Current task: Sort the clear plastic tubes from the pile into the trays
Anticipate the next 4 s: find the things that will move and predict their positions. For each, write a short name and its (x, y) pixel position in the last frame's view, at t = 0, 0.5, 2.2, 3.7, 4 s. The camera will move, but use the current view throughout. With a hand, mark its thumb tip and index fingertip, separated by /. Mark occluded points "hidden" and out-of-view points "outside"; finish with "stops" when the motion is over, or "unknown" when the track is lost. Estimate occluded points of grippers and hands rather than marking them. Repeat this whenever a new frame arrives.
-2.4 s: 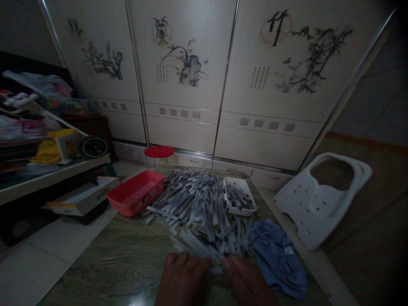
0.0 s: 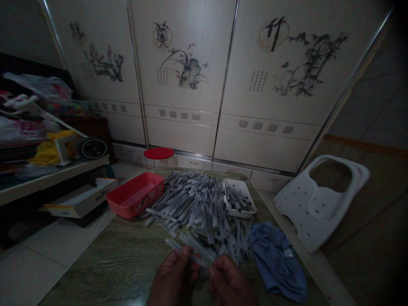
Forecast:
clear plastic pen tube: (188, 254) (179, 249) hidden hidden hidden
left hand: (190, 246)/(192, 254) (188, 243)/(191, 245) (174, 247)/(175, 240) (197, 262)/(200, 242) (194, 258)/(196, 242)
right hand: (210, 263)/(212, 277) (225, 250)/(222, 245) (208, 262)/(205, 264) unknown

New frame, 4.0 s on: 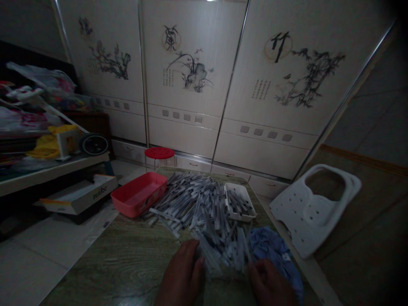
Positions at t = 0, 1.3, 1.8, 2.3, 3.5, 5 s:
clear plastic pen tube: hidden (167, 230) (171, 249) hidden (218, 278) (220, 282)
left hand: (199, 259)/(200, 243) (167, 267)/(177, 259) (160, 251)/(164, 243) (186, 257)/(191, 257) (210, 283)/(215, 290) (212, 287)/(215, 295)
right hand: (251, 264)/(250, 277) (180, 232)/(181, 233) (186, 265)/(183, 272) unknown

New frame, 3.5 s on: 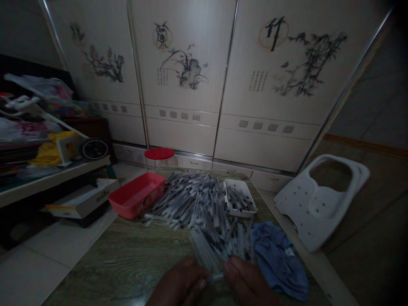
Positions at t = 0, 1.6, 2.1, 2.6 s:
clear plastic pen tube: (215, 277) (218, 281) (219, 283) (242, 250)
left hand: (206, 283)/(211, 290) (208, 286)/(212, 295) (207, 289)/(214, 294) (202, 264)/(209, 268)

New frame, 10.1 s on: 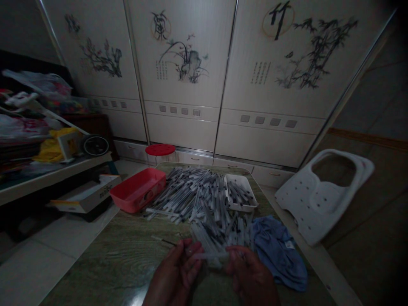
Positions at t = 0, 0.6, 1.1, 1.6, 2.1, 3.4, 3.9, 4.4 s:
clear plastic pen tube: (211, 255) (242, 235) hidden hidden hidden hidden hidden hidden
thin dark pen refill: (170, 243) (187, 237) hidden hidden hidden hidden hidden hidden
left hand: (186, 244)/(189, 242) (191, 246)/(191, 241) (195, 257)/(200, 249) (197, 258)/(203, 248) (175, 250)/(182, 242) (174, 249)/(181, 245) (182, 239)/(187, 242) (174, 231)/(175, 241)
right hand: (232, 249)/(226, 253) (244, 234)/(243, 225) (255, 238)/(255, 227) (250, 249)/(248, 252) (214, 242)/(212, 246) (204, 237)/(198, 243) unknown

